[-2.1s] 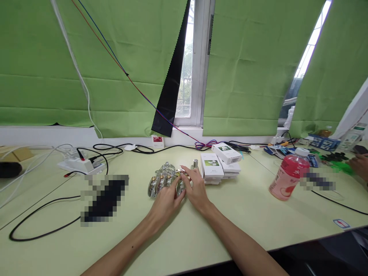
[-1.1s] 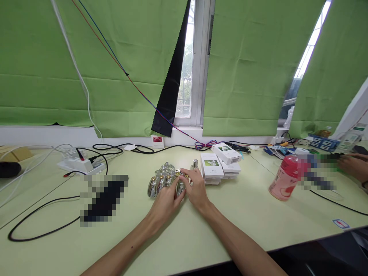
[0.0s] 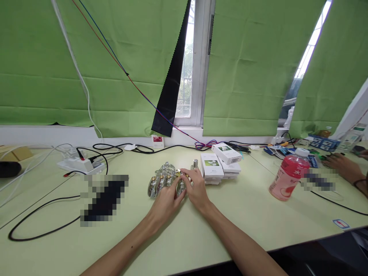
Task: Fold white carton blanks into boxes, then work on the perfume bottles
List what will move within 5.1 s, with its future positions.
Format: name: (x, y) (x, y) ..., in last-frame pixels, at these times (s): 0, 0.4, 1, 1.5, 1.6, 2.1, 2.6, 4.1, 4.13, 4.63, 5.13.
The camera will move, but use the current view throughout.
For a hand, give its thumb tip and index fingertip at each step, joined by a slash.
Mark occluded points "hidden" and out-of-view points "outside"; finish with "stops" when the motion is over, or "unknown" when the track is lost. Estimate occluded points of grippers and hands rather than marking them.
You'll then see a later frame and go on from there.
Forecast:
right hand: (184, 175)/(178, 170) (182, 175)/(179, 171) (185, 174)/(180, 171) (184, 173)/(180, 172) (184, 173)/(180, 173) (184, 173)/(181, 175) (184, 173)/(182, 176) (189, 172)/(182, 170) (190, 172)/(183, 169) (192, 179)/(184, 170) (193, 185)/(186, 173)

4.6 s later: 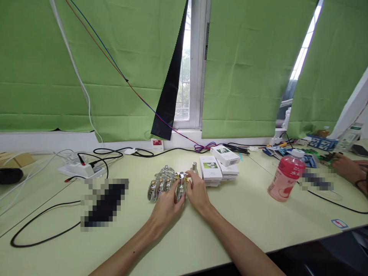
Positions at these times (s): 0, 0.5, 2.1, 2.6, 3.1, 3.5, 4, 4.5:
left hand: (184, 193)/(180, 180) (182, 195)/(179, 184) (184, 195)/(181, 188) (184, 195)/(181, 189) (186, 194)/(182, 186) (186, 193)/(182, 181) stops
right hand: (191, 182)/(183, 173) (192, 188)/(185, 176) (187, 192)/(181, 176) (187, 193)/(180, 178) (190, 188)/(184, 175) (191, 182)/(185, 174) (190, 176)/(185, 173) (190, 177)/(187, 169)

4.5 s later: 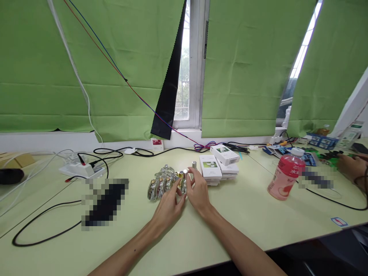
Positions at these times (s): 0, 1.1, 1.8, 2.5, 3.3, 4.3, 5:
clear glass perfume bottle with silver cap: (183, 184) (187, 178) (188, 174) (188, 173) (189, 170) stops
left hand: (185, 194)/(182, 179) (187, 200)/(185, 177) (186, 199)/(185, 178) (186, 200)/(186, 177) (180, 194)/(183, 178) (177, 197)/(183, 195) (172, 187)/(176, 184)
right hand: (189, 176)/(186, 168) (187, 179)/(185, 177) (187, 180)/(184, 179) (186, 183)/(183, 184) (184, 185)/(178, 186) (182, 190)/(180, 175) (181, 186)/(179, 175)

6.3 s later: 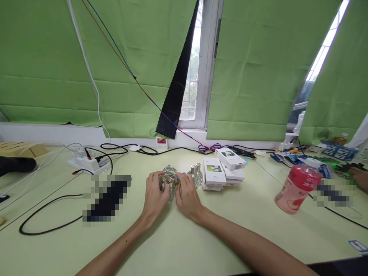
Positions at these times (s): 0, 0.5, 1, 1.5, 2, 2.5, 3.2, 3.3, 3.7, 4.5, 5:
clear glass perfume bottle with silver cap: (171, 189) (171, 189) (170, 191) (170, 192) (171, 192) (172, 193) (172, 196) (172, 196) (172, 197) (174, 191) (174, 191)
left hand: (165, 181)/(166, 175) (164, 179)/(166, 177) (169, 181)/(169, 175) (173, 183)/(172, 179) (172, 182)/(172, 181) (173, 181)/(172, 183) (174, 182)/(174, 185) (174, 183)/(174, 184) (170, 180)/(166, 187) (177, 189)/(167, 197) (177, 190)/(170, 197)
right hand: (180, 188)/(174, 174) (181, 186)/(174, 171) (181, 185)/(174, 173) (187, 180)/(177, 176) (183, 185)/(179, 180) (184, 188)/(183, 186) (185, 191)/(182, 190) (185, 191)/(182, 190) (182, 183)/(181, 184) (189, 176)/(185, 173) (190, 174)/(186, 172)

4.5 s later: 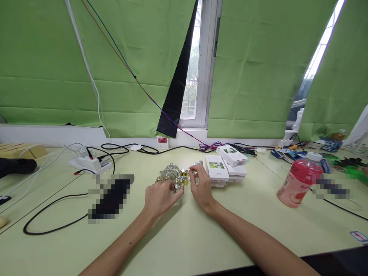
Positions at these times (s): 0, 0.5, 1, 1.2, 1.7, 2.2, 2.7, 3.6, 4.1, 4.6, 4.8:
clear glass perfume bottle with silver cap: (178, 187) (179, 188) (184, 187) (185, 186) (185, 187) stops
left hand: (181, 186)/(171, 194) (180, 187)/(173, 194) (185, 187)/(183, 187) (186, 187)/(185, 183) (188, 192)/(185, 178) (186, 194)/(185, 177) (186, 194)/(186, 178) (187, 193)/(187, 179) (187, 192)/(187, 181) (188, 193)/(187, 185) (188, 193)/(186, 186)
right hand: (193, 173)/(188, 170) (193, 171)/(189, 169) (192, 171)/(187, 169) (192, 171)/(186, 170) (188, 174)/(185, 175) (186, 175)/(184, 177) (185, 177)/(182, 177) (185, 178)/(182, 178) (185, 178)/(182, 176) (185, 178)/(183, 179) (185, 178)/(183, 179)

